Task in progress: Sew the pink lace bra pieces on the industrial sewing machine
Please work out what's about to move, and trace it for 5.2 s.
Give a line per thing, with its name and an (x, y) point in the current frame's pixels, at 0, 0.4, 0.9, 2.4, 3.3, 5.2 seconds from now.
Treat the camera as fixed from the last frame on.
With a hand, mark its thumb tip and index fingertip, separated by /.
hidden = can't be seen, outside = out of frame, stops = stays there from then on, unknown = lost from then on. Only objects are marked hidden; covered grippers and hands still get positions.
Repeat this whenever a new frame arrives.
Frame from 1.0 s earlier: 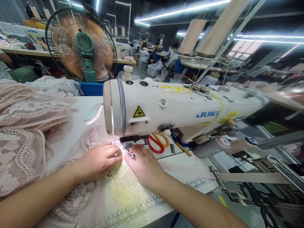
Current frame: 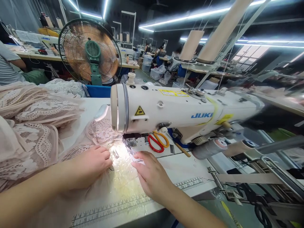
pink lace bra piece: (90, 152) (98, 169) (106, 169) (108, 166) (106, 158) (113, 150)
left hand: (103, 162)/(105, 169) (112, 144)/(107, 146) (108, 158)/(119, 151) (115, 153)/(120, 142) (115, 143)/(114, 144) (101, 137)/(104, 126)
right hand: (142, 171)/(131, 166) (108, 200)/(105, 185) (128, 180)/(124, 165) (132, 169)/(128, 159) (127, 162)/(126, 154) (146, 183)/(132, 171)

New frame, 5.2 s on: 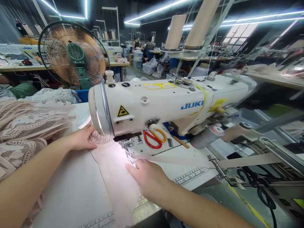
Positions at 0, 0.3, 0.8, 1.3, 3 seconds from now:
pink lace bra piece: (108, 155) (110, 156) (106, 147) (104, 141) (99, 127)
left hand: (94, 144)/(97, 132) (98, 142)/(101, 136) (123, 197)/(132, 189) (116, 184)/(124, 176) (105, 139)/(105, 126)
right hand: (146, 183)/(131, 174) (148, 184)/(133, 176) (155, 191)/(140, 188) (145, 181)/(135, 177) (131, 171)/(123, 159)

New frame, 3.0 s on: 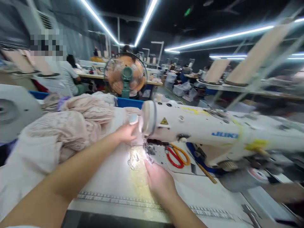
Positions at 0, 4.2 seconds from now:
pink lace bra piece: (133, 127) (138, 136)
left hand: (135, 137)/(137, 128) (106, 191)/(105, 176)
right hand: (149, 172)/(144, 160) outside

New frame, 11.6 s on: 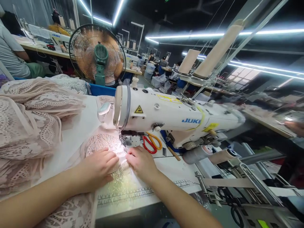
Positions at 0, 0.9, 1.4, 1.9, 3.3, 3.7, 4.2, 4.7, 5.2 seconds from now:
pink lace bra piece: (90, 171) (89, 165) (89, 161) (90, 159) (103, 161) (103, 160) (103, 159) (103, 158) (101, 156)
left hand: (111, 173)/(118, 167) (113, 153)/(120, 154) (109, 142)/(119, 145) (107, 153)/(113, 155) (106, 149)/(113, 146) (108, 148)/(113, 147) (107, 149)/(114, 145) (108, 147)/(114, 143) (109, 141)/(112, 141)
right hand: (131, 158)/(129, 161) (131, 161)/(127, 163) (132, 161)/(126, 161) (131, 162)/(126, 163) (125, 166)/(120, 157) (125, 165)/(120, 159) (125, 163)/(120, 161) (126, 163)/(120, 159) (124, 158)/(121, 151)

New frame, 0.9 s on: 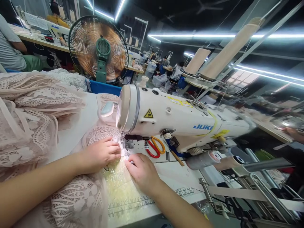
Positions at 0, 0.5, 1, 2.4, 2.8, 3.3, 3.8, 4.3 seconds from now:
pink lace bra piece: (88, 171) (88, 166) (89, 164) (103, 165) (103, 165) (103, 163) (103, 162) (101, 160)
left hand: (114, 157)/(122, 159) (109, 145)/(120, 148) (108, 158)/(114, 160) (106, 152)/(114, 148) (109, 152)/(113, 149) (108, 153)/(114, 147) (109, 150)/(114, 145) (110, 143)/(112, 143)
right hand: (133, 166)/(129, 169) (134, 166)/(127, 167) (133, 168)/(128, 168) (127, 172)/(121, 161) (127, 171)/(121, 164) (127, 169)/(122, 166) (128, 169)/(122, 164) (126, 163)/(123, 155)

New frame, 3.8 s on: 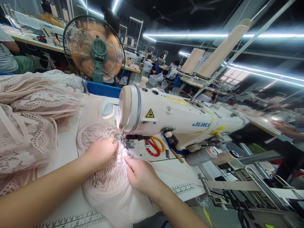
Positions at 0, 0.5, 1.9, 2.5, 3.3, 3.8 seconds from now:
pink lace bra piece: (105, 163) (102, 162) (104, 155) (106, 151) (110, 150) (112, 145)
left hand: (110, 151)/(115, 146) (110, 144)/(113, 144) (121, 161)/(119, 146) (111, 166)/(111, 144) (110, 149)/(111, 133) unknown
right hand: (130, 169)/(123, 164) (128, 163)/(124, 155) (130, 169)/(124, 161) (130, 165)/(124, 151) (135, 171)/(125, 154) (137, 173)/(127, 162)

